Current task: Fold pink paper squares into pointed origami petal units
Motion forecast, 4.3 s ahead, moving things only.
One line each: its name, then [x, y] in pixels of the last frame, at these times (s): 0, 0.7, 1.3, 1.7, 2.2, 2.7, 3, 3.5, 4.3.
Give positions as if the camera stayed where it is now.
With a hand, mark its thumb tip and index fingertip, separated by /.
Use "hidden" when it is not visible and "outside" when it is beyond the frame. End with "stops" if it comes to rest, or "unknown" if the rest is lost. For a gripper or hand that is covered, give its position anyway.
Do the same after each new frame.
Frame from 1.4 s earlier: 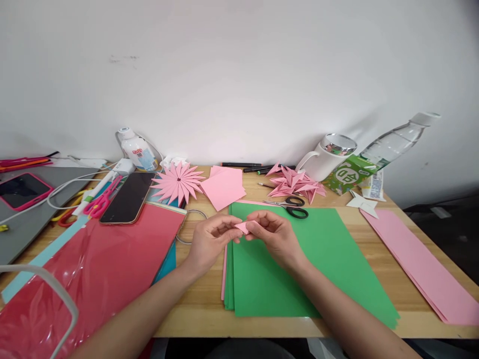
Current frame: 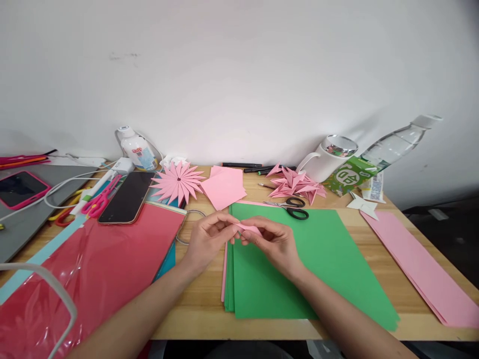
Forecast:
left hand: [240, 228]/[239, 226] [244, 230]/[241, 228] [246, 235]/[244, 230] [246, 231]/[242, 234] [243, 228]/[239, 231] [245, 228]/[241, 231] [247, 229]/[245, 229] [247, 230]/[244, 237] [250, 230]/[247, 235]
right hand: [245, 235]/[241, 225] [246, 235]/[243, 230] [248, 233]/[246, 228] [245, 236]/[241, 232] [247, 231]/[248, 226] [245, 235]/[248, 221] [247, 229]/[245, 220] [251, 223]/[247, 222] [254, 221]/[251, 220]

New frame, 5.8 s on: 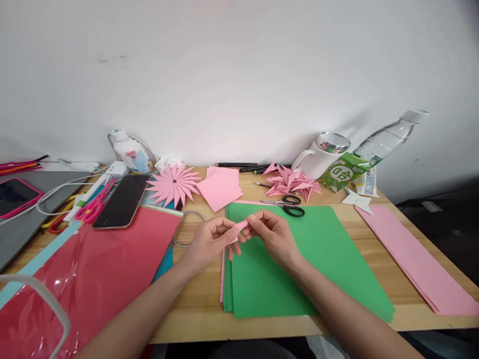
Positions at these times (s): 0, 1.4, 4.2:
folded pink paper petal unit: [239, 228] [260, 201] hidden
pink paper square: [219, 190] [219, 190] [227, 183]
left hand: [244, 231]/[240, 234] [223, 218]/[222, 215] [212, 194]/[215, 197]
right hand: [249, 217]/[249, 226] [269, 201]/[266, 201] unknown

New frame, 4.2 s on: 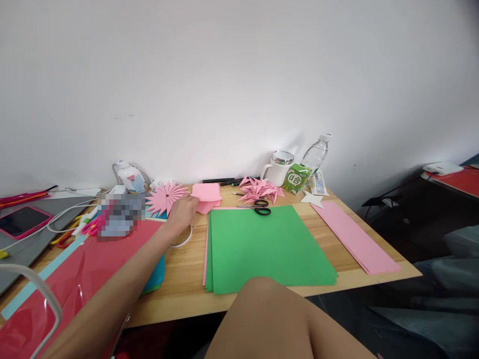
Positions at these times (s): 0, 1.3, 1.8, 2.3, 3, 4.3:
pink paper square: [207, 193] [209, 194] [207, 196] [206, 194] [211, 196] [214, 211]
left hand: [197, 203]/[200, 207] [200, 203]/[198, 200] [201, 206]/[199, 204] [197, 204]/[197, 203] [208, 214]/[205, 208] [212, 215]/[214, 214]

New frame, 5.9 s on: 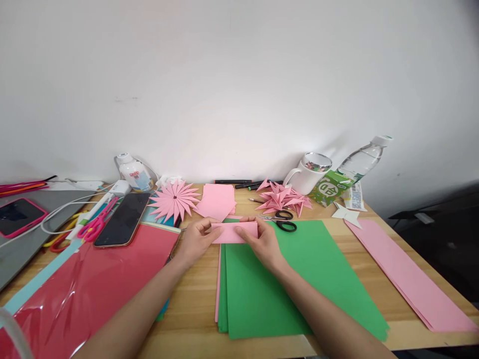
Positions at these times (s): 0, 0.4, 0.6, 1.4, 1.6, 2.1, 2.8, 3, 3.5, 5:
pink paper square: [234, 232] [235, 232] [235, 232] [236, 232] [236, 232] [235, 232] [235, 233] [235, 233] [235, 232] [263, 263]
left hand: [226, 231]/[225, 228] [230, 230]/[229, 229] [230, 229]/[229, 231] [230, 228]/[229, 232] [230, 228]/[229, 233] [229, 228]/[228, 232] [229, 229]/[226, 234] [229, 229]/[226, 235] [227, 226]/[227, 232] [249, 257]/[248, 257]
right hand: [237, 229]/[241, 225] [239, 227]/[241, 227] [239, 227]/[242, 227] [239, 227]/[242, 228] [239, 227]/[242, 228] [238, 227]/[242, 228] [240, 226]/[243, 228] [240, 226]/[243, 228] [240, 225]/[243, 227] [271, 252]/[273, 252]

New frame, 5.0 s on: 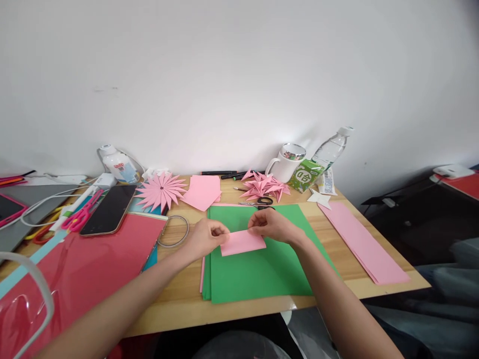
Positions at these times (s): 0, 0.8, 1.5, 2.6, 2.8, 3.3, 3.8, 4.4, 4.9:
pink paper square: [242, 241] [240, 245] [240, 246] [243, 245] [243, 245] [243, 245] [245, 244] [242, 215] [234, 219]
left hand: [230, 237]/[229, 237] [237, 243]/[229, 251] [234, 245]/[236, 247] [231, 263]/[222, 251] [230, 264]/[222, 253] [229, 258]/[229, 243] [224, 240]/[229, 248] [229, 211]/[228, 202] [230, 217]/[231, 219]
right hand: [250, 232]/[251, 232] [248, 244]/[244, 248] [251, 250]/[250, 259] [262, 255]/[264, 261] [267, 255]/[270, 261] [263, 234]/[263, 236] [247, 232]/[247, 239] [239, 222]/[241, 212] [242, 217]/[246, 205]

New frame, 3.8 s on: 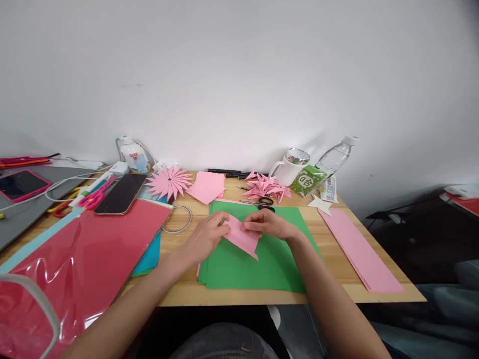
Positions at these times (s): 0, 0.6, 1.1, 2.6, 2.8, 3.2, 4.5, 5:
pink paper square: [242, 236] [242, 210] [234, 213] [237, 226] [237, 227] [237, 228] [238, 226] [240, 224]
left hand: [222, 231]/[227, 238] [230, 203]/[230, 197] [231, 210]/[231, 213] [234, 219]/[233, 214] [235, 223]/[234, 220] [234, 223]/[234, 220] [229, 224]/[237, 219] [239, 235]/[242, 234]
right hand: [245, 225]/[244, 232] [239, 215]/[241, 208] [241, 211]/[247, 201] [240, 222]/[242, 218] [240, 222]/[241, 219] stops

